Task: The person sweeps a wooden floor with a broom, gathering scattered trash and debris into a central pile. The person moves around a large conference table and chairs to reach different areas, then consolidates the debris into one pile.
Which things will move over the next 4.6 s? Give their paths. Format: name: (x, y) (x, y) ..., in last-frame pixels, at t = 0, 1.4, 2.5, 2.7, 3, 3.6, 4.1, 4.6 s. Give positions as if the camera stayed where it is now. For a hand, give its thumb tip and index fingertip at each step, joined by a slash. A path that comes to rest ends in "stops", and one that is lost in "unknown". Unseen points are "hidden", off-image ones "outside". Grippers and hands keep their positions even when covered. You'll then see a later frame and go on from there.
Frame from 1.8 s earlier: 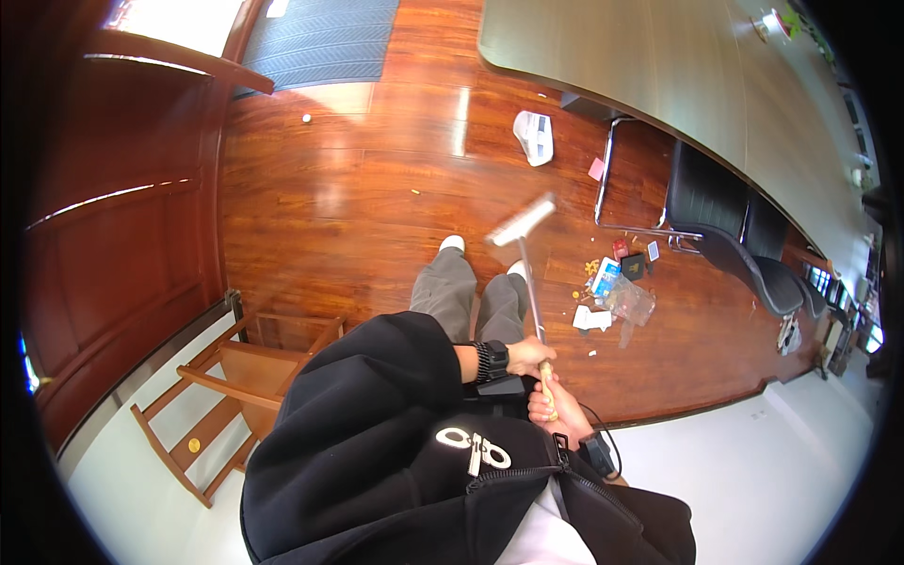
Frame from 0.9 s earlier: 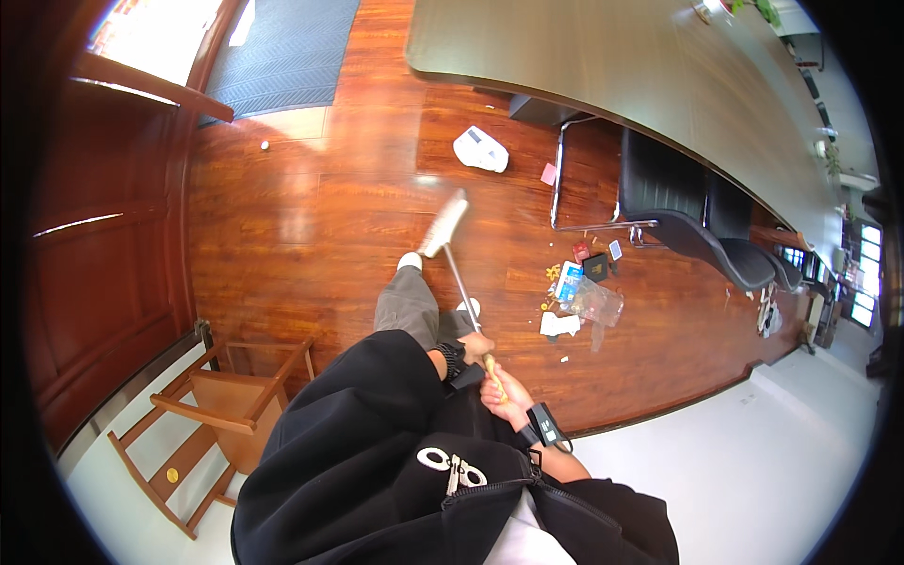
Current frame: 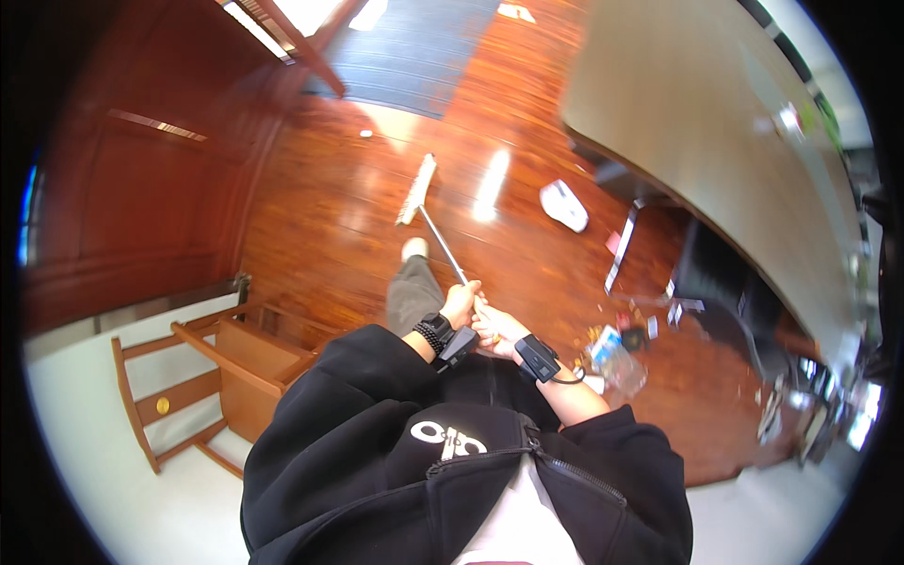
long-handled broom: (445, 247) (515, 283) (614, 346) (625, 292) (615, 206) (591, 291) (633, 292) (644, 238)
white printed bag: (564, 205) (564, 205) (564, 205) (564, 205) (564, 205) (579, 277) (563, 348) (563, 348)
small white ball: (366, 133) (575, 297) (606, 337) (606, 337) (606, 337) (606, 337) hidden hidden
left hand: (477, 282)/(480, 293) (502, 344)/(495, 352) (596, 410)/(586, 414) (615, 346)/(608, 351) (607, 230)/(602, 228) (547, 332)/(531, 325) (608, 354)/(597, 344) (612, 272)/(609, 263)
right hand: (483, 302)/(479, 318) (491, 345)/(480, 352) (604, 433)/(596, 441) (626, 368)/(618, 377) (608, 240)/(603, 241) (587, 349)/(580, 350) (622, 361)/(615, 364) (635, 282)/(632, 277)

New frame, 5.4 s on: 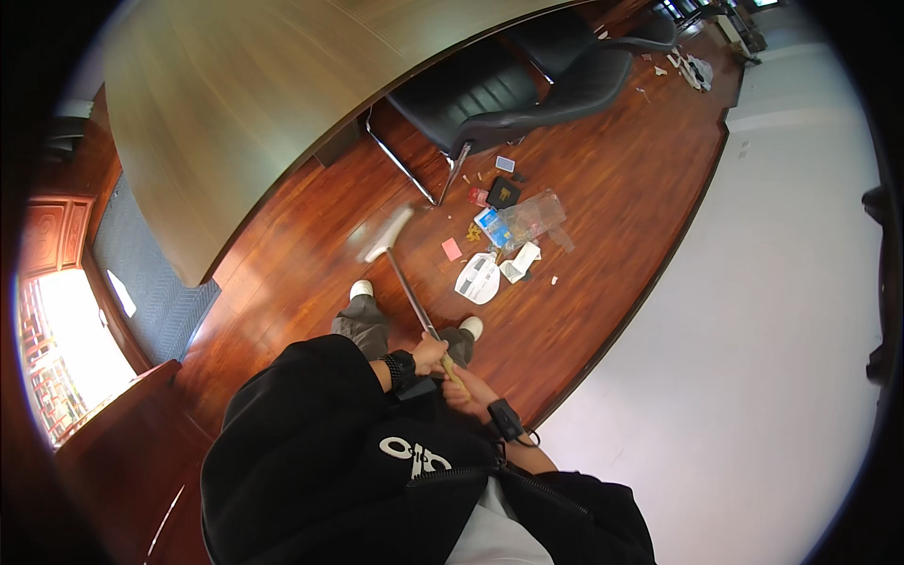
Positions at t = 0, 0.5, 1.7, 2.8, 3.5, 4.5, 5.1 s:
long-handled broom: (412, 298) (523, 285) (549, 238) (555, 299) (442, 378) (155, 336) (93, 251)
black box with gold emblem: (503, 194) (503, 194) (553, 183) (573, 214) (573, 214) hidden hidden
left hand: (446, 343)/(438, 341) (545, 320)/(534, 322) (564, 290)/(549, 289) (573, 330)/(571, 333) (463, 366)/(470, 371) (186, 321)/(188, 326) (113, 258)/(117, 262)
right hand: (454, 365)/(450, 378) (575, 336)/(575, 342) (584, 297)/(581, 304) (598, 344)/(598, 350) (465, 401)/(470, 408) (159, 339)/(162, 350) (87, 276)/(86, 284)

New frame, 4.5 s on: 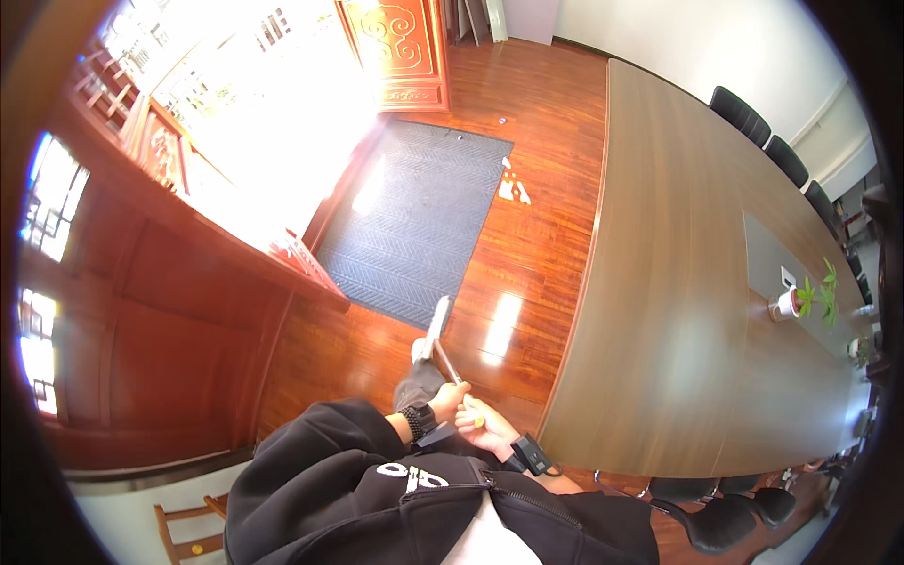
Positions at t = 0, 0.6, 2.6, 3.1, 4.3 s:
long-handled broom: (446, 363) (462, 207) (460, 35) (493, 40) (493, 37)
white printed card: hidden hidden (451, 18) (446, 18) (483, 47)
left hand: (471, 384)/(470, 390) (468, 242)/(466, 251) (474, 44)/(476, 45) (517, 51)/(514, 56) (517, 44)/(514, 48)
right hand: (470, 395)/(466, 406) (452, 228)/(443, 231) (482, 36)/(483, 36) (518, 33)/(520, 31) (520, 31)/(521, 31)

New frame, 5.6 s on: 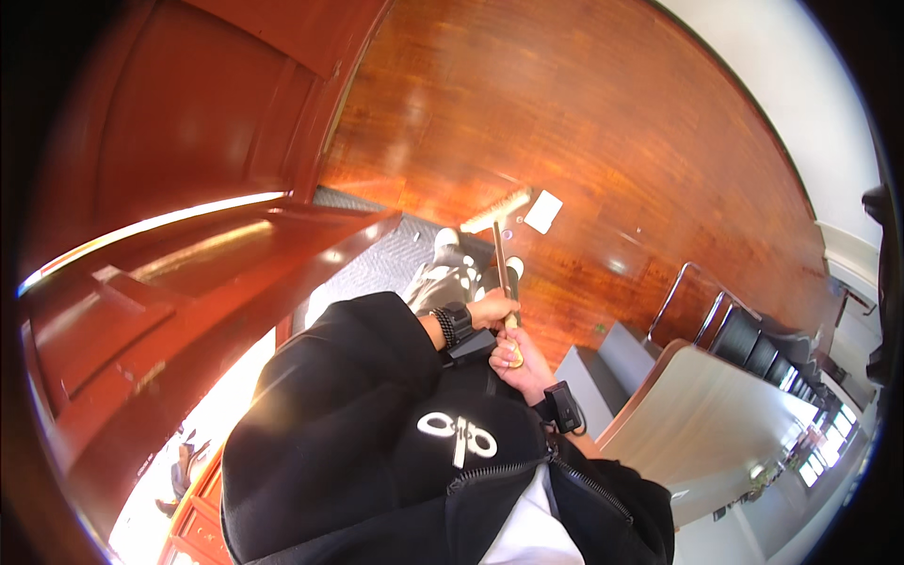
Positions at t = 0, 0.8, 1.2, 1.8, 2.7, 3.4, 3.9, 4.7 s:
long-handled broom: (501, 268) (483, 311) (471, 295) (499, 307) (523, 321) (562, 251) (535, 321) (612, 326)
white printed card: (542, 212) (542, 212) (542, 212) (542, 212) (542, 212) (542, 212) (531, 288) (520, 366)
left hand: (519, 306)/(518, 306) (509, 358)/(509, 354) (487, 330)/(484, 325) (523, 351)/(521, 345) (523, 358)/(523, 357) (540, 295)/(536, 278) (508, 369)/(503, 363) (595, 351)/(583, 355)
right hand: (508, 329)/(508, 335) (507, 386)/(508, 393) (492, 374)/(492, 379) (523, 385)/(521, 387) (527, 394)/(520, 393) (551, 320)/(547, 321) (503, 393)/(500, 393) (584, 363)/(585, 361)

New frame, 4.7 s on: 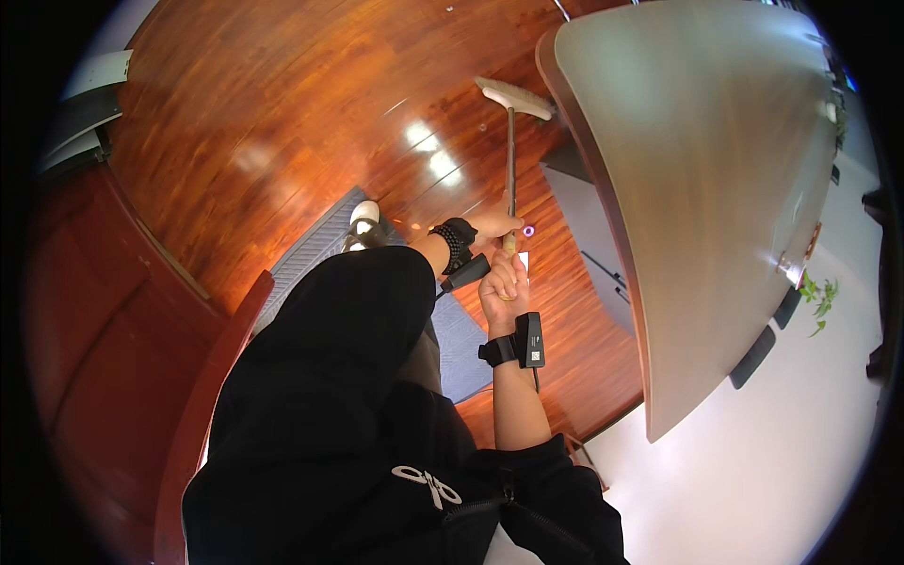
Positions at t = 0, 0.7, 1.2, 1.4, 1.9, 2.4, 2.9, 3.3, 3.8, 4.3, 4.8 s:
long-handled broom: (511, 172) (477, 307) (442, 261) (513, 327) (575, 378) (479, 329) (530, 378) (573, 370) (587, 365) (611, 396) (606, 362)
white printed card: (523, 261) (523, 261) (523, 261) (523, 261) (575, 312) (581, 326) (581, 326) (581, 326) (581, 326) (583, 344) (573, 338)
purple ring: (528, 230) (528, 230) (528, 230) (528, 230) (528, 230) (528, 230) (528, 230) (528, 230) (582, 298) (619, 350) (631, 360)
green leaf: hidden (507, 248) (507, 248) (507, 248) (564, 308) stops
left hand: (527, 218)/(523, 234) (471, 359)/(466, 334) (433, 316)/(431, 309) (496, 367)/(492, 361) (545, 414)/(543, 406) (473, 350)/(470, 352) (514, 413)/(508, 409) (550, 400)/(545, 391) (558, 386)/(555, 382) (587, 417)/(585, 413) (579, 375)/(577, 376)
right hand: (519, 256)/(512, 256) (455, 402)/(456, 410) (465, 339)/(457, 350) (520, 398)/(513, 403) (548, 444)/(543, 443) (495, 384)/(490, 393) (521, 444)/(514, 443) (555, 432)/(549, 432) (574, 416)/(571, 416) (590, 434)/(586, 433) (601, 402)/(599, 406)

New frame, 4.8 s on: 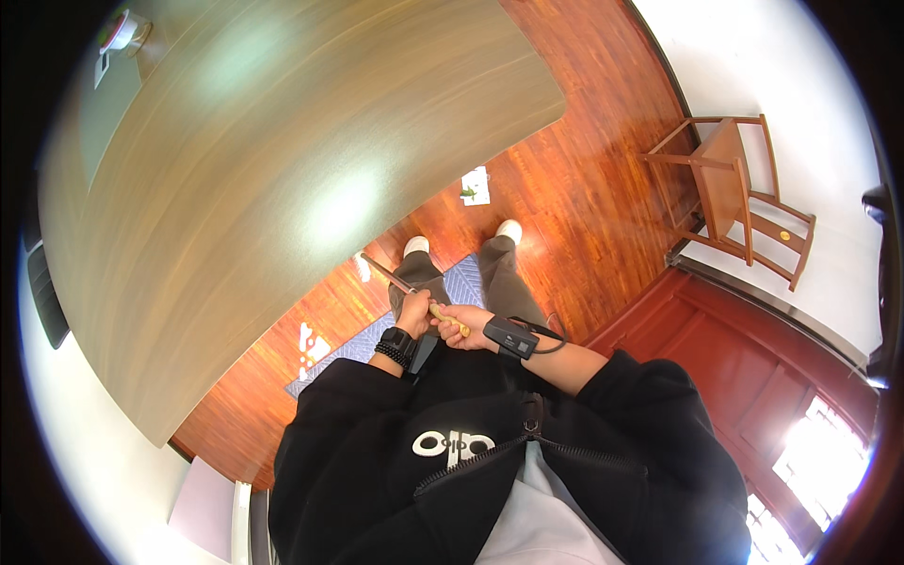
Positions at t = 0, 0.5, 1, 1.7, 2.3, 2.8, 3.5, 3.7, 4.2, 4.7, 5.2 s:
long-handled broom: (393, 278) (521, 204) (582, 126) (535, 177) (618, 31) outside outside outside outside outside outside
white printed card: (475, 186) (475, 186) (537, 94) (588, 27) (578, 15) outside outside stops
purple ring: (484, 133) (516, 99) (541, 73) (563, 36) hidden hidden hidden hidden hidden hidden hidden
green leaf: (469, 192) (469, 192) (540, 101) (591, 31) (592, 12) outside outside outside hidden hidden hidden
left hand: (430, 293)/(432, 296) (554, 225)/(555, 227) (601, 154)/(604, 158) (550, 172)/(553, 177) (628, 48)/(630, 50) outside outside outside outside outside outside
right hand: (439, 309)/(438, 322) (587, 227)/(585, 232) (624, 173)/(624, 178) (591, 167)/(595, 167) (658, 40)/(659, 42) outside outside outside outside outside outside

